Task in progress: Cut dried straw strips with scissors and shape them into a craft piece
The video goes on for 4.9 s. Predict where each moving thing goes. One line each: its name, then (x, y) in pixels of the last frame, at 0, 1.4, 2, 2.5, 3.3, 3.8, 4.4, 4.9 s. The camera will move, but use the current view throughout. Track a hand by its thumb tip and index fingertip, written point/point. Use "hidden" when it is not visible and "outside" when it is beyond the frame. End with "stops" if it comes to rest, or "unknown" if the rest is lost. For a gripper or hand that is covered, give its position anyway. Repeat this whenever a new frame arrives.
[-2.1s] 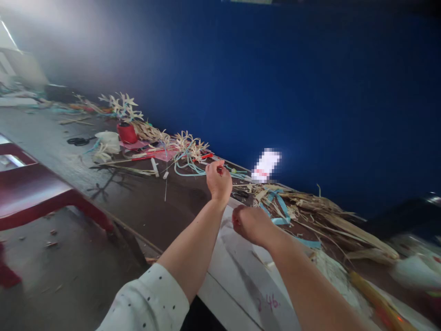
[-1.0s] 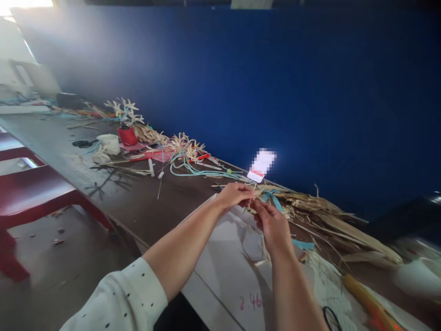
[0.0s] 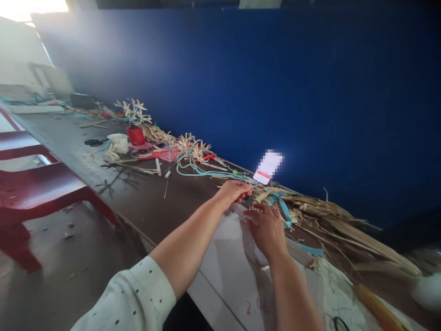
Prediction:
left hand: (254, 186)/(253, 190) (270, 195)/(266, 198) (273, 212)/(272, 214) (274, 212)/(272, 213) (267, 214)/(265, 216) (264, 214)/(262, 216) (263, 214)/(262, 216) (260, 217)/(262, 218)
right hand: (250, 218)/(245, 214) (274, 203)/(269, 201) unknown

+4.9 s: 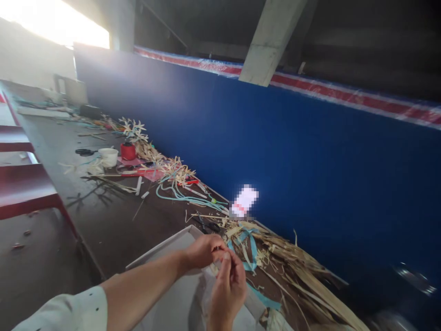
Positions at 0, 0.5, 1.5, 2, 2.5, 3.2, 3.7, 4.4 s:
left hand: (223, 254)/(225, 255) (224, 252)/(227, 254) (223, 252)/(226, 254) (224, 255)/(226, 255) (224, 260)/(227, 256) (226, 252)/(227, 253) (224, 246)/(226, 247) (218, 240)/(221, 238)
right hand: (229, 257)/(228, 250) (231, 254)/(231, 250) (223, 255)/(224, 251) (221, 256)/(220, 252) (218, 256)/(217, 252) (240, 256)/(242, 252) (237, 263)/(239, 262) (263, 315)/(261, 317)

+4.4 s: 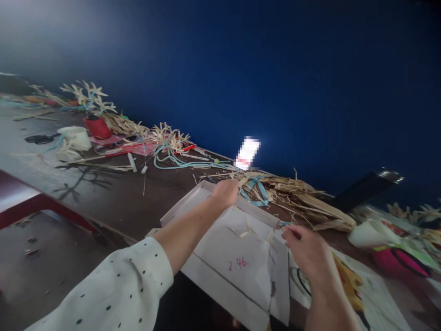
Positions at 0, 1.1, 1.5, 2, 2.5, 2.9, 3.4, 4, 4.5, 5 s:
small branched straw craft piece: (244, 232) (240, 221) stops
short straw piece: hidden hidden hidden hidden hidden (252, 187) (254, 189) (253, 189) (255, 185) (265, 188)
left hand: (234, 190)/(235, 189) (235, 186)/(234, 188) (235, 184)/(234, 186) (235, 184)/(235, 186) (235, 181)/(236, 183) (246, 181)/(245, 186) (252, 191)/(249, 190) (254, 193)/(251, 190) (254, 190)/(250, 192) (242, 200)/(242, 200)
right hand: (285, 229)/(283, 231) (251, 215)/(248, 212) (253, 212)/(252, 215) (235, 225)/(238, 227) unknown

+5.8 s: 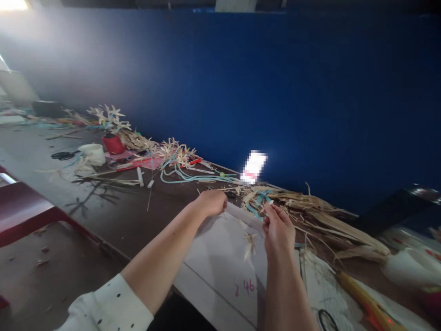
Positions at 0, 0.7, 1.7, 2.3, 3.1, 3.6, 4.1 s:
long flat straw strip: hidden hidden (253, 167) (244, 192) (258, 196) stops
left hand: (224, 212)/(226, 209) (224, 189)/(224, 187) (252, 172)/(249, 175) (245, 197)/(244, 200) (219, 181)/(221, 174) (212, 177)/(212, 168) (223, 182)/(223, 183)
right hand: (265, 203)/(268, 204) (250, 205)/(250, 205) (240, 208)/(239, 209) (242, 206)/(241, 209) (259, 202)/(259, 203) stops

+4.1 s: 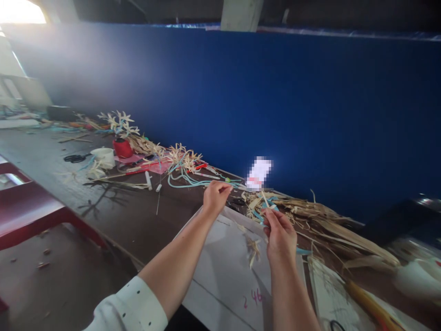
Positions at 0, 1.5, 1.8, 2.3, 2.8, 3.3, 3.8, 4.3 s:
long flat straw strip: (266, 201) (273, 198) (272, 198) (267, 200) (272, 186) (270, 194) (274, 194) (258, 201)
left hand: (230, 187)/(230, 188) (222, 206)/(224, 209) (222, 193)/(223, 194) (221, 188)/(221, 187) (266, 218)/(263, 215) (265, 222)/(261, 218) (262, 212)/(260, 214) (252, 206)/(250, 208)
right hand: (268, 209)/(267, 209) (276, 209)/(276, 210) (275, 209)/(274, 210) (270, 209)/(270, 210) (267, 209)/(264, 205) (266, 209)/(266, 208) (266, 209)/(265, 207) (260, 211)/(255, 209)

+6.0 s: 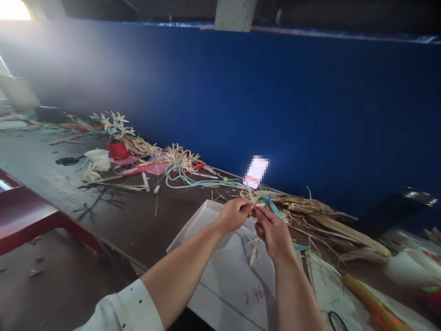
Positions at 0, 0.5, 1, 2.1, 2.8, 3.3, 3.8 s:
long flat straw strip: (252, 198) (250, 197) (256, 195) (261, 196) (279, 195) (279, 195) (275, 195)
right hand: (256, 210)/(253, 206) (259, 210)/(254, 202) (262, 209)/(265, 200) (265, 207)/(266, 202) (263, 207)/(263, 210) (264, 207)/(265, 211) (262, 208)/(262, 208)

